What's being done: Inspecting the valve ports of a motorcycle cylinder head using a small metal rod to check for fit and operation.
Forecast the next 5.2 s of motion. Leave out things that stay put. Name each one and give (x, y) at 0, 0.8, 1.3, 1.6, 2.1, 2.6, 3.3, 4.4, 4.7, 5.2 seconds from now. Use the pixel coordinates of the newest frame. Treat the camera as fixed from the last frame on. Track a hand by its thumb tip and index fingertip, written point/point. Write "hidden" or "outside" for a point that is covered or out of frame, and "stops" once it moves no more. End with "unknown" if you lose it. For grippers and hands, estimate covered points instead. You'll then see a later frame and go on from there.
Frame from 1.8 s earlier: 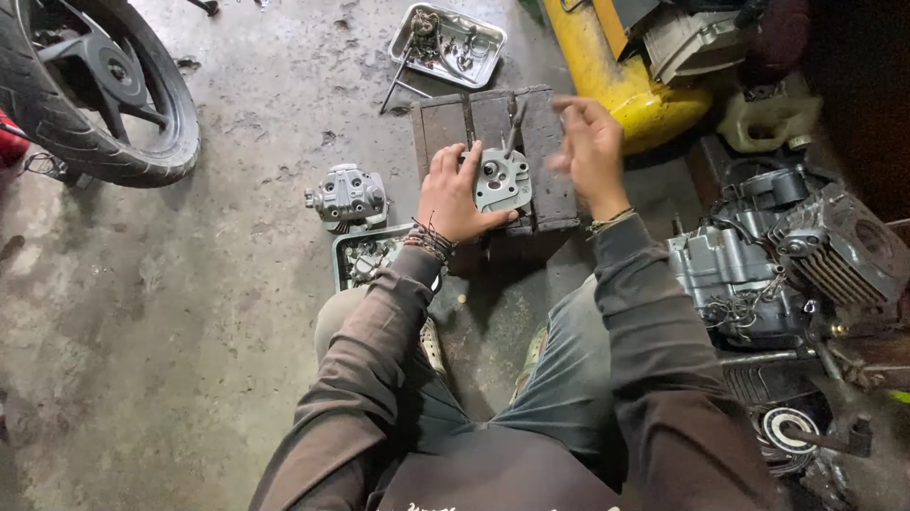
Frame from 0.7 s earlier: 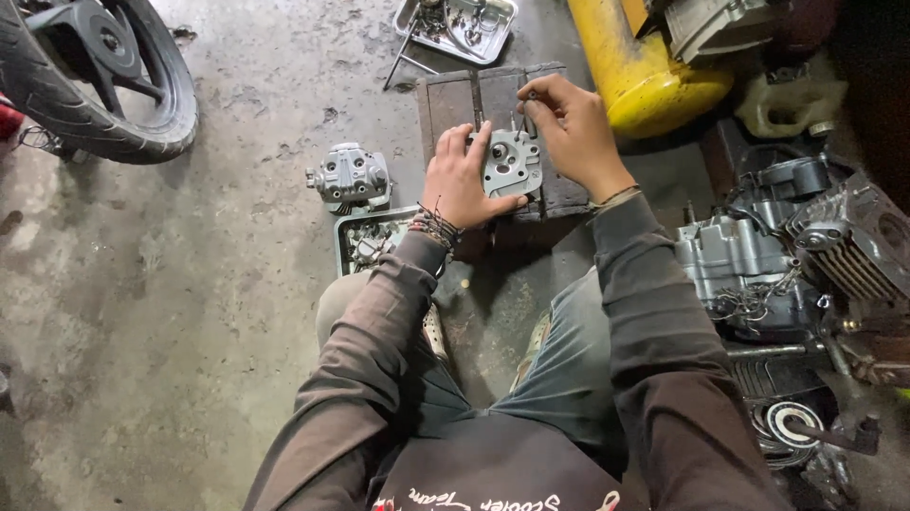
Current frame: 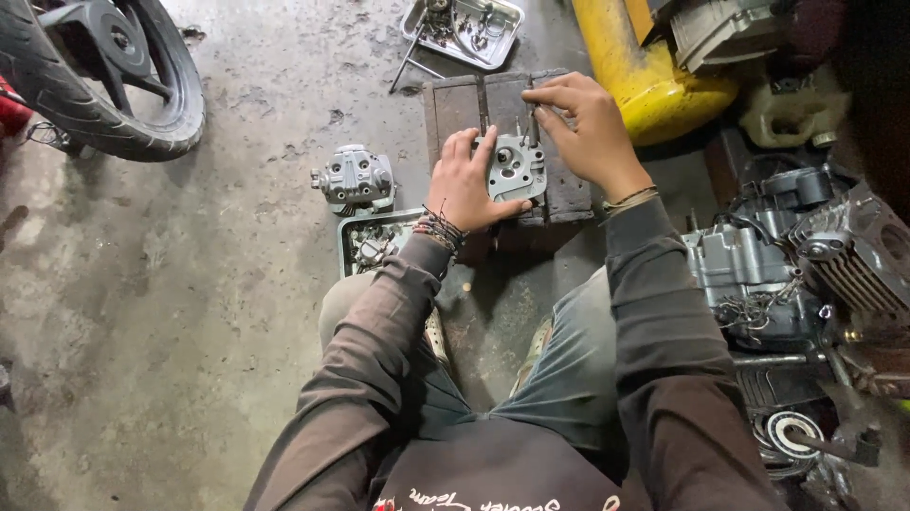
metal T-handle rod tool: (533, 119) (539, 119) (537, 117) (541, 109) (543, 105) (540, 105) (539, 101) (532, 103) (540, 108) (540, 114)
right hand: (541, 113)/(526, 98) (534, 100)/(560, 100) (549, 106)/(568, 94) (548, 104)/(565, 94) (538, 116)/(566, 99) (533, 119)/(566, 97) (547, 108)/(559, 99) (529, 116)/(549, 105) (540, 113)/(558, 110) (544, 75)/(574, 99)

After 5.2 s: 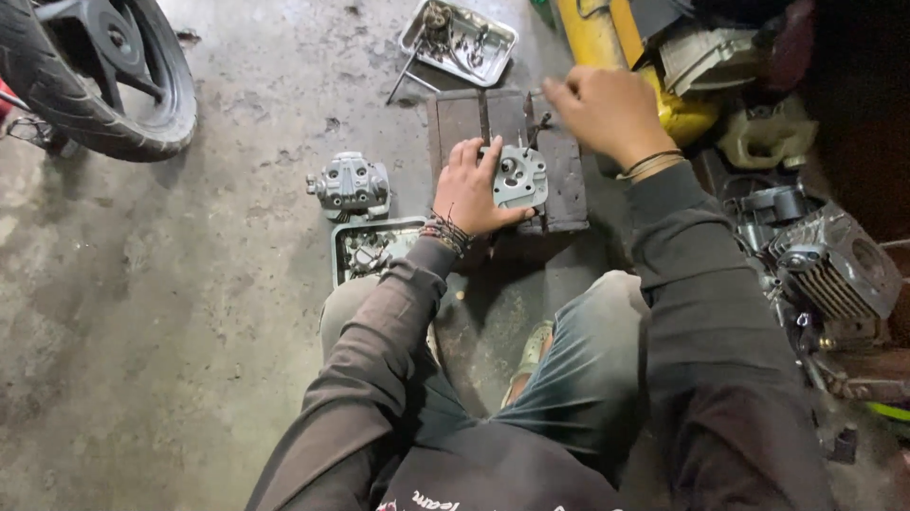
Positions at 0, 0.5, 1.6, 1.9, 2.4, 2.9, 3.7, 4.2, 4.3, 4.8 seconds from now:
right hand: (551, 82)/(577, 107) (566, 126)/(559, 131) (575, 124)/(565, 127) (574, 128)/(564, 137) (578, 123)/(563, 133) (586, 112)/(572, 99) (532, 164)/(513, 159) (573, 139)/(559, 140) stops

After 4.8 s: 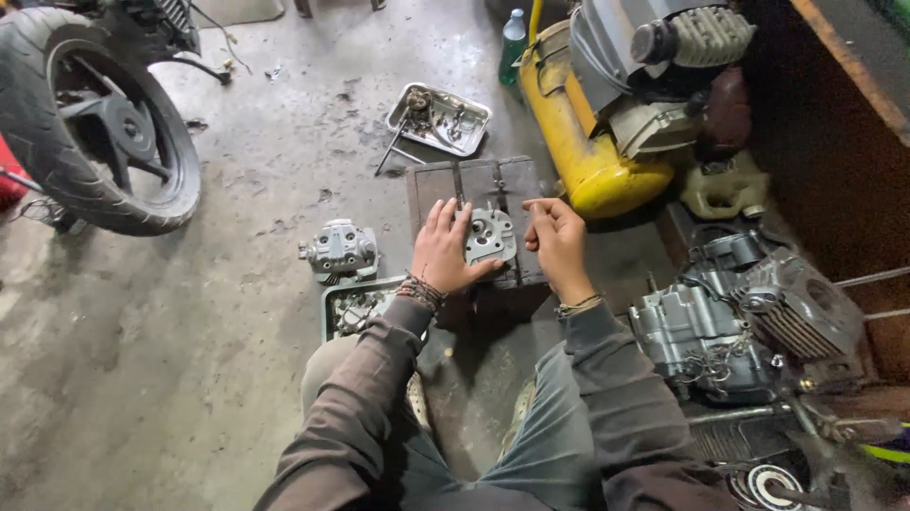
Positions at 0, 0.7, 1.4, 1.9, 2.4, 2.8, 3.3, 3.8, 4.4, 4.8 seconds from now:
metal T-handle rod tool: (500, 185) (507, 190) (507, 188) (509, 185) (508, 190) (508, 188) (505, 206) stops
left hand: (500, 265)/(468, 202) (503, 266)/(471, 203) (503, 265)/(472, 202) (502, 263)/(472, 201) (495, 254)/(461, 193) (467, 232)/(451, 199) (466, 238)/(454, 198) stops
right hand: (536, 206)/(525, 208) (536, 205)/(525, 211) (542, 200)/(535, 199) (510, 226)/(503, 237) (526, 216)/(524, 208) (527, 219)/(508, 201) (493, 224)/(499, 218) (488, 225)/(500, 217) (497, 221)/(498, 213) (498, 223)/(497, 214)

